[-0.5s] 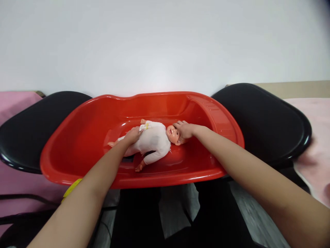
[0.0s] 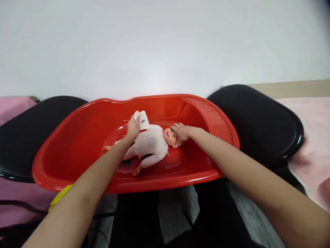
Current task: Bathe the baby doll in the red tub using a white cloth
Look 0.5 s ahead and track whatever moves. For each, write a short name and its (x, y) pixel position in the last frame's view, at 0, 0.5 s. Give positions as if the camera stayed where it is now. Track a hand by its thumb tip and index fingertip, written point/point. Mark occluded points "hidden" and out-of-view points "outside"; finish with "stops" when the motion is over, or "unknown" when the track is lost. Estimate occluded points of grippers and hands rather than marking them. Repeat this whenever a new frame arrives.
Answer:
white washcloth: (142, 121) (161, 127)
left hand: (139, 115)/(141, 116) (161, 127)/(159, 129)

